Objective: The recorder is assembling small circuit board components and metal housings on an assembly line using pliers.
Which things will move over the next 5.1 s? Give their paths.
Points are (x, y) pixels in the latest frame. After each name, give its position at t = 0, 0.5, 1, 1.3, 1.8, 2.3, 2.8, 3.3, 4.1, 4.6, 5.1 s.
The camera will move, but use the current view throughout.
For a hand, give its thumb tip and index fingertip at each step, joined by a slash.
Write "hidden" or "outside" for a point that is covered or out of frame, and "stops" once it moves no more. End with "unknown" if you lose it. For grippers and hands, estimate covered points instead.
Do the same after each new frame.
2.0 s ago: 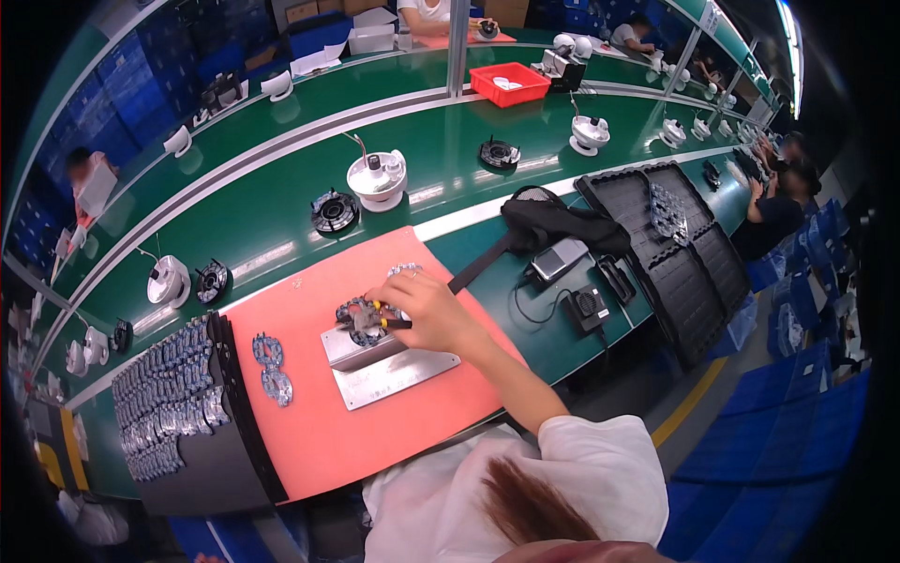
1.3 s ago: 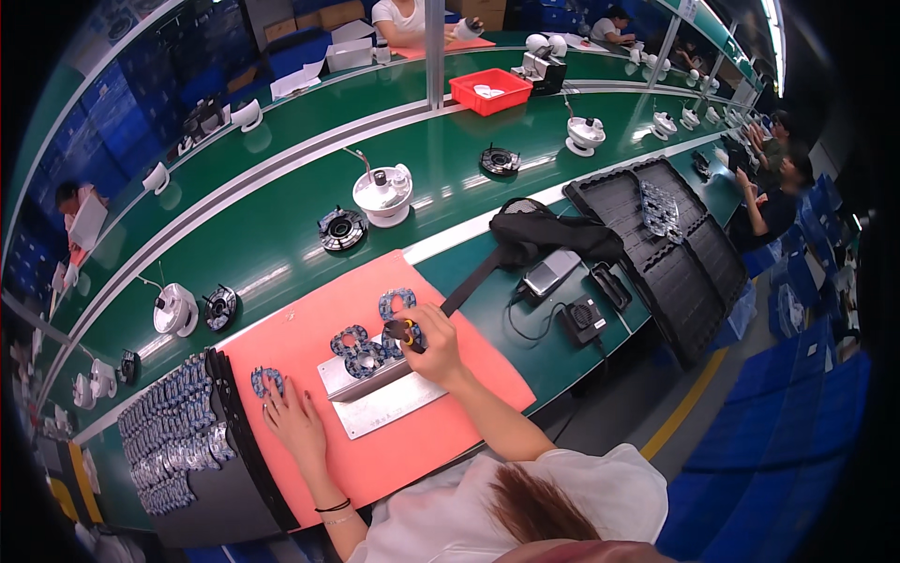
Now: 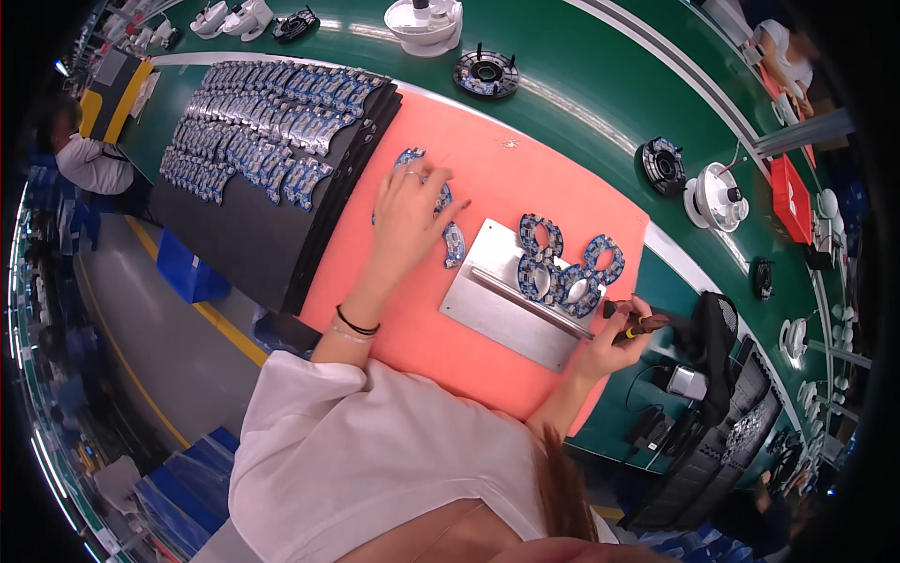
curved blue circuit board: (442, 194) (447, 185) (455, 173) (268, 155) (208, 218) (223, 201) (220, 195) (225, 198) (225, 198) (225, 198) hidden
curved blue circuit board: (454, 245) (451, 249) (451, 183) (251, 178) (205, 221) (213, 223) (220, 224) (228, 226) (228, 218) (226, 208) (227, 196)
left hand: (459, 197)/(432, 188) (456, 251)/(459, 214) (458, 191)/(445, 173) (280, 165)/(280, 150) (210, 205)/(218, 237) (227, 191)/(229, 226) (221, 185)/(226, 197) (248, 212)/(234, 204) (244, 211)/(226, 199) (239, 201)/(228, 192) (240, 189)/(229, 178)
right hand: (623, 308)/(634, 298) (636, 311)/(645, 303) (641, 310)/(647, 303) (648, 310)/(646, 303) (641, 304)/(645, 294) stops

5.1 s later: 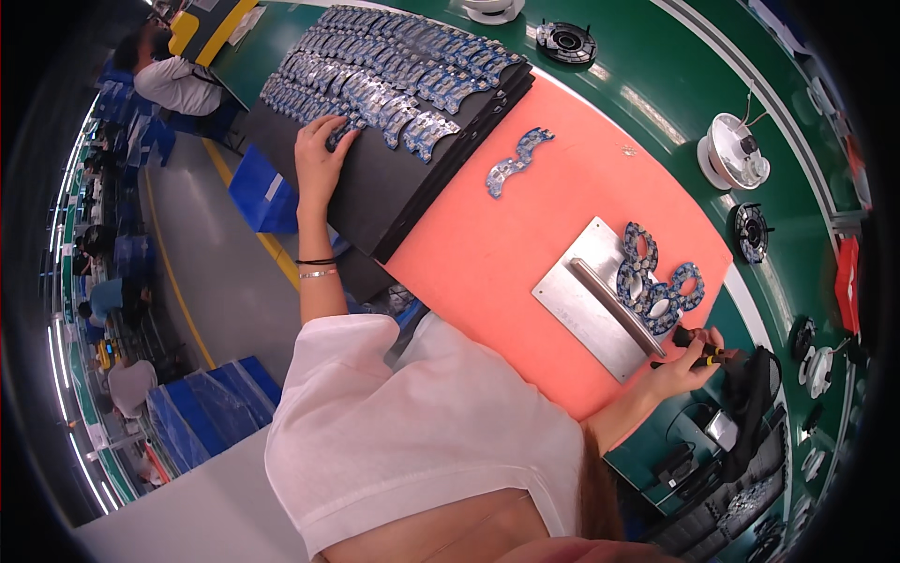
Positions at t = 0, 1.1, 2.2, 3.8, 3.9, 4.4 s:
yellow and black pliers: (709, 359) (787, 186) (734, 78) (742, 171) (745, 187) (735, 315)
left hand: (351, 130)/(341, 118) (755, 158)/(756, 155) outside (258, 56)/(268, 60) (229, 109)/(237, 113) (297, 274)/(296, 269)
right hand: (704, 332)/(713, 327) (803, 197)/(803, 173) (750, 87)/(744, 53) (747, 172)/(749, 143) (748, 195)/(753, 168) (724, 314)/(738, 300)

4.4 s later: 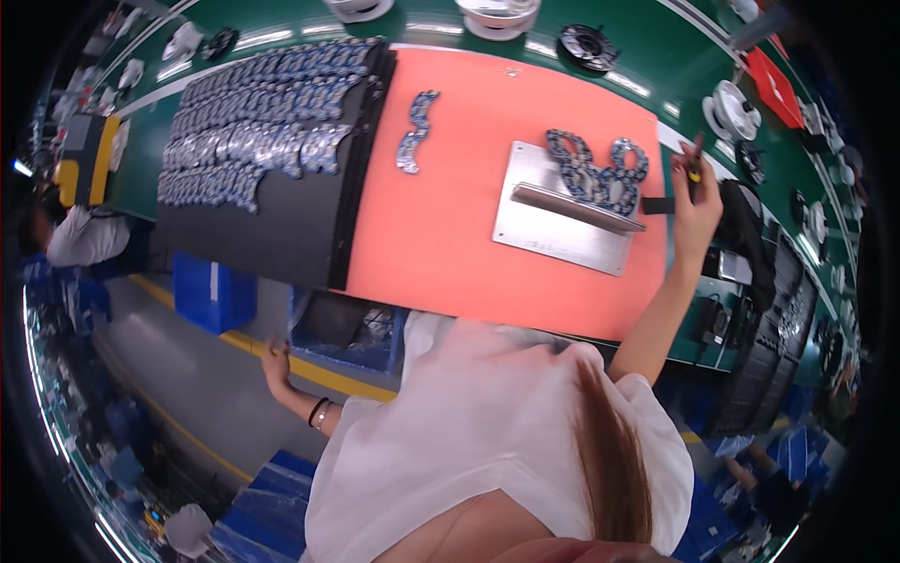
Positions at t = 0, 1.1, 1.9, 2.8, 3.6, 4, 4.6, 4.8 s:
yellow and black pliers: (693, 167) (693, 210) (677, 206) (669, 207) (676, 205) (662, 213) (671, 218) (683, 226)
curved blue circuit board: (420, 108) (399, 115) (259, 189) (275, 170) (275, 170) hidden hidden hidden
curved blue circuit board: (408, 151) (396, 120) (264, 193) (267, 249) (281, 192) (270, 193) stops
left hand: (271, 338)/(268, 334) (400, 112)/(391, 120) (270, 175)/(267, 212) (274, 246)/(261, 240) (294, 183)/(277, 179) (280, 182)/(267, 175) stops
right hand: (683, 171)/(688, 154) (673, 194)/(677, 179) (664, 196)/(670, 180) (658, 198)/(665, 181) (664, 196)/(670, 181) (651, 203)/(660, 186) (659, 211)/(675, 190) (674, 224)/(692, 198)

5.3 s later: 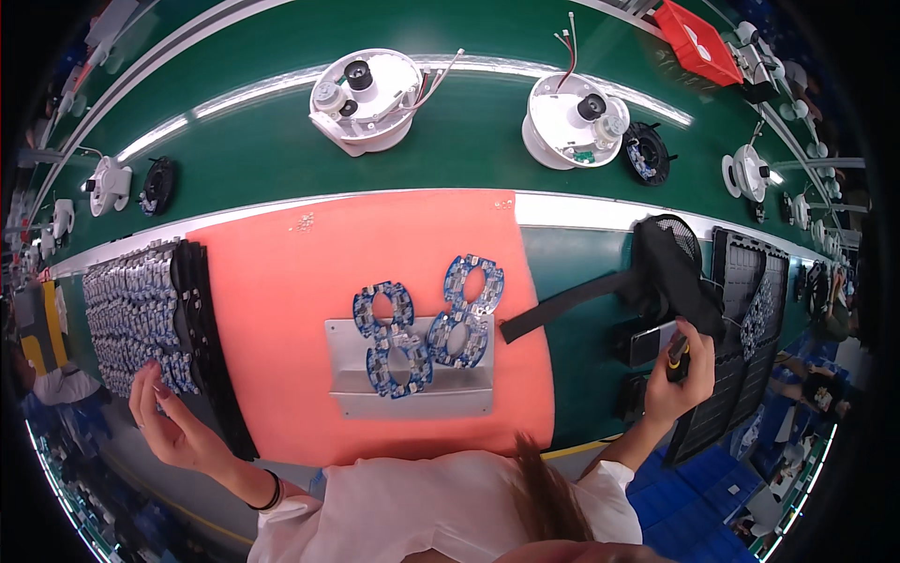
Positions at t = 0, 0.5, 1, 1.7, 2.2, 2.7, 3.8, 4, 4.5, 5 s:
yellow and black pliers: (676, 358) (712, 283) (585, 171) (555, 108) (625, 106) (611, 256) (419, 309) (407, 303) (445, 294) (345, 384)
curved blue circuit board: (363, 310) (363, 310) (363, 310) (363, 310) (363, 310) (363, 310) (369, 294) (369, 277) (336, 308) (264, 349)
curved blue circuit board: (404, 304) (404, 304) (404, 304) (404, 304) (404, 304) (404, 304) (400, 294) (400, 300) (401, 324) (296, 366)
curved blue circuit board: (377, 369) (377, 369) (377, 369) (377, 369) (377, 369) (377, 369) (400, 335) (388, 343) (348, 369) (321, 409)
curved blue circuit board: (420, 363) (420, 363) (420, 363) (420, 363) (420, 363) (420, 363) (427, 348) (421, 357) (401, 386) (337, 423)
left hand: (157, 382)/(153, 360) (405, 168)/(412, 107) (494, 78)/(492, 67) (527, 73)/(522, 68) (429, 217)/(434, 201) (247, 498)/(250, 498) (389, 314)/(380, 255) (384, 298)/(383, 244) (343, 322)/(307, 244) (245, 347)/(285, 337)
right hand: (667, 350)/(682, 318) (711, 276)/(710, 234) (615, 184)/(612, 148) (571, 119)/(566, 95) (636, 124)/(644, 97) (603, 263)/(615, 226) (424, 326)/(440, 301) (411, 329)/(432, 307) (411, 322)/(434, 286) (313, 398)/(321, 380)

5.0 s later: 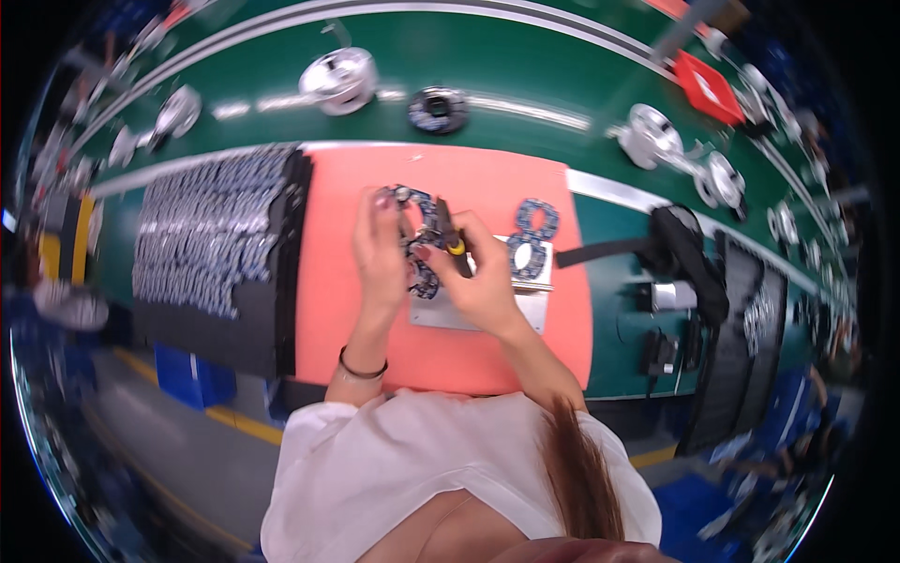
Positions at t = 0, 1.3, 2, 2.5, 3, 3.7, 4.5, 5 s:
yellow and black pliers: (451, 239) (379, 228) (415, 245) (436, 244) (468, 241) (526, 247) (596, 67) (566, 67)
curved blue circuit board: (394, 201) (253, 299) (248, 296) (243, 288) stops
curved blue circuit board: (425, 208) (249, 301) (244, 306) (239, 306) (252, 310) stops
curved blue circuit board: (415, 274) (355, 243) stops
curved blue circuit board: (430, 281) (392, 270) stops
left hand: (379, 195)/(405, 206) (252, 287)/(250, 305) (253, 295)/(242, 297) (257, 281)/(240, 285) (262, 294)/(244, 293) (255, 295)/(246, 295) (496, 58)/(491, 43) (528, 55)/(521, 51)
right hand: (420, 251)/(432, 235) (385, 245)/(386, 218) (413, 261)/(410, 230) (435, 262)/(432, 228) (456, 259)/(458, 228) (514, 263)/(522, 233) (618, 78)/(610, 51) (588, 70)/(571, 49)

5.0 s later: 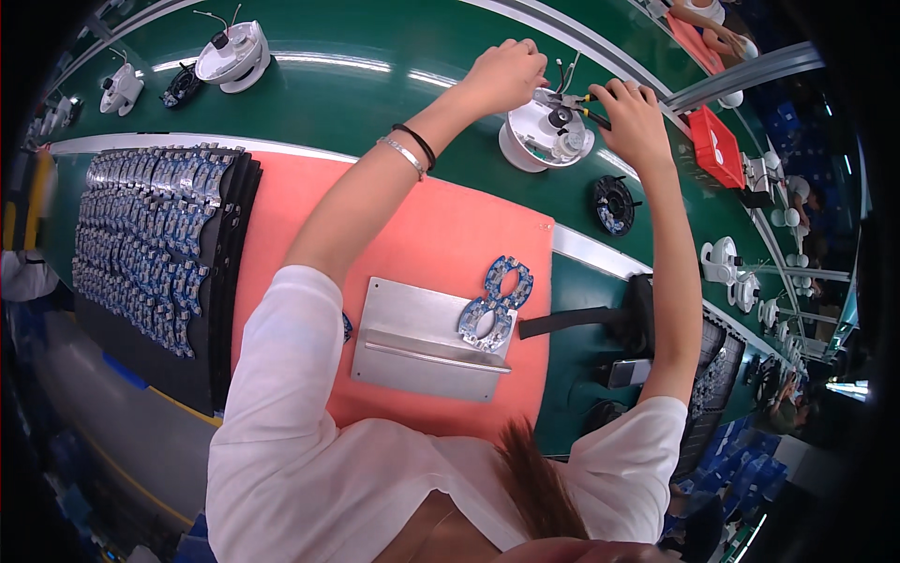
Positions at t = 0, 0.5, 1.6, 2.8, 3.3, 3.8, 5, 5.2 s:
yellow and black pliers: (579, 104) (643, 113) (505, 359) (511, 361) (492, 359) (484, 362) (474, 360) (482, 349)
curved blue circuit board: (294, 281) (294, 281) (294, 281) hidden (292, 290) (303, 307) (291, 305) (271, 314)
curved blue circuit board: (346, 327) (346, 327) (346, 327) (328, 311) (288, 296) (297, 312) (284, 313) (265, 324)
left hand: (539, 81)/(532, 73) (468, 168)/(466, 146) (180, 339)/(172, 335) (323, 317)/(310, 299) (295, 309)/(280, 297) (308, 310)/(289, 307) (297, 300)/(287, 307) (273, 309)/(264, 309)
right hand: (603, 114)/(591, 86) (652, 128)/(654, 96) (504, 359)/(506, 335) (501, 361)/(503, 338) (485, 359)/(482, 333) (481, 364)/(479, 338) (469, 359)/(466, 331) (476, 357)/(473, 326)

